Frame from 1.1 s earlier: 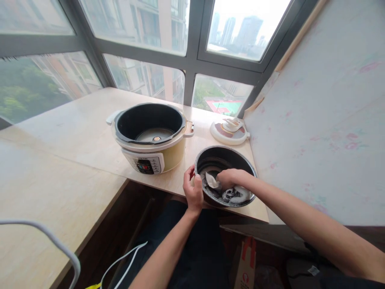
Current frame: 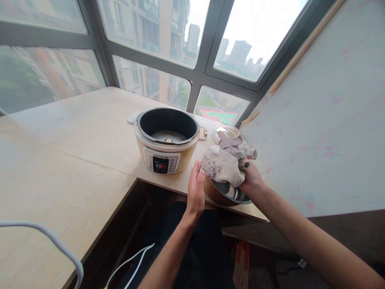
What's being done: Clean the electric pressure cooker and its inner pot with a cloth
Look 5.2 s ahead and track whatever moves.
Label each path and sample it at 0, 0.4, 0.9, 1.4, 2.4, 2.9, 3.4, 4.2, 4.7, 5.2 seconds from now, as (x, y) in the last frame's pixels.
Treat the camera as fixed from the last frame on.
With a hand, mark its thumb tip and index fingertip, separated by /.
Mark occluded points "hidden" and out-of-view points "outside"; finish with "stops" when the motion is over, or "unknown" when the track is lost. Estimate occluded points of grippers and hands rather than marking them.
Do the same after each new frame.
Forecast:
bronze inner pot with black lining: (229, 189) (229, 189) (229, 189) (229, 189) (237, 183) (242, 183) (233, 185) (270, 178) (271, 183) (290, 141)
grey patterned cloth: (227, 161) (189, 179) (170, 189) (189, 180) (197, 179) (198, 182) (202, 184) (214, 182) (215, 152) (237, 172)
left hand: (201, 171)/(199, 161) (197, 187)/(181, 165) (173, 188)/(167, 182) (192, 186)/(187, 174) (192, 189)/(193, 176) (195, 190)/(196, 178) (206, 189)/(198, 180) (223, 194)/(218, 195) (224, 163)/(219, 153) (236, 164)/(239, 169)
right hand: (228, 147)/(216, 153) (188, 160)/(177, 170) (186, 198)/(181, 186) (217, 199)/(215, 182) (240, 207)/(235, 196) (222, 191)/(225, 195) (245, 188)/(246, 192) (308, 187)/(306, 188) (311, 190)/(309, 187) (333, 151)/(326, 152)

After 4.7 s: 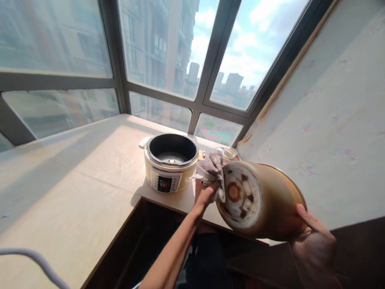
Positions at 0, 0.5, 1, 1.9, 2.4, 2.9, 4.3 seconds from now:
bronze inner pot with black lining: (260, 201) (268, 166) (265, 145) (266, 142) (249, 140) (199, 119) (175, 128)
grey patterned cloth: (212, 173) (229, 193) (236, 196) (256, 200) (250, 196) stops
left hand: (219, 182)/(215, 174) (229, 183)/(234, 188) (247, 198)/(242, 189) (244, 196)/(241, 192) (200, 139)/(199, 141) (161, 111)/(164, 117) (156, 122)/(156, 123)
right hand: (295, 207)/(295, 205) (305, 172)/(302, 173) (283, 154)/(284, 164) (284, 148)/(283, 154) (266, 141)/(266, 142) (208, 128)/(208, 130) (199, 116)/(191, 116)

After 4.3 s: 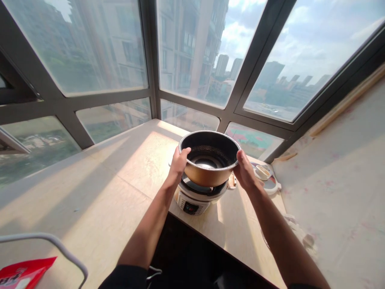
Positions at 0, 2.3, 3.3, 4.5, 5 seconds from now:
cream electric pressure cooker body: (199, 195) (199, 195) (199, 186) (229, 195) (228, 198)
bronze inner pot with black lining: (209, 157) (202, 172) (201, 171) (233, 181) (232, 184)
left hand: (189, 148)/(189, 146) (183, 172)/(178, 159) (171, 162)/(169, 159) (208, 169)/(200, 164) (212, 162)/(205, 160)

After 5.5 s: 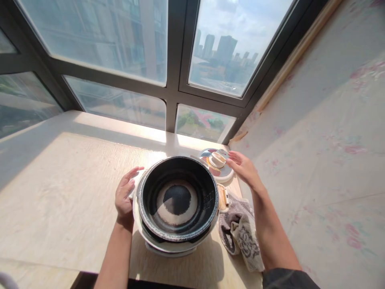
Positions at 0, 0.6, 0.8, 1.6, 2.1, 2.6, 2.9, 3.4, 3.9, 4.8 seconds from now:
white and brown cooker lid: (217, 165) (216, 165) (215, 166) (228, 144) (195, 186) (184, 189) stops
right hand: (226, 159)/(226, 151) (210, 156)/(216, 155) (212, 154)/(217, 153) (232, 116)/(237, 122) (180, 161)/(197, 152) (168, 170)/(184, 162) (172, 171)/(186, 163) (169, 173)/(182, 166) (168, 175)/(181, 168) (169, 183)/(172, 170)

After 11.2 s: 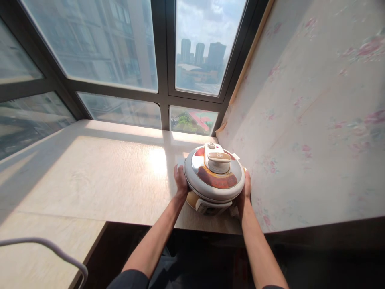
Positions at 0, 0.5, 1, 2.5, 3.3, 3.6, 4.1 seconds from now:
cream electric pressure cooker body: (212, 199) (210, 200) (210, 200) (210, 200) (205, 199) (190, 196) (143, 201)
white and brown cooker lid: (215, 170) (215, 170) (215, 170) (215, 170) (208, 170) (189, 169) (133, 168)
left hand: (181, 163)/(183, 166) (164, 191)/(167, 190) (161, 202)/(166, 200) (173, 182)/(178, 181) (174, 168)/(172, 176) (155, 165)/(155, 174) (90, 174)/(91, 184)

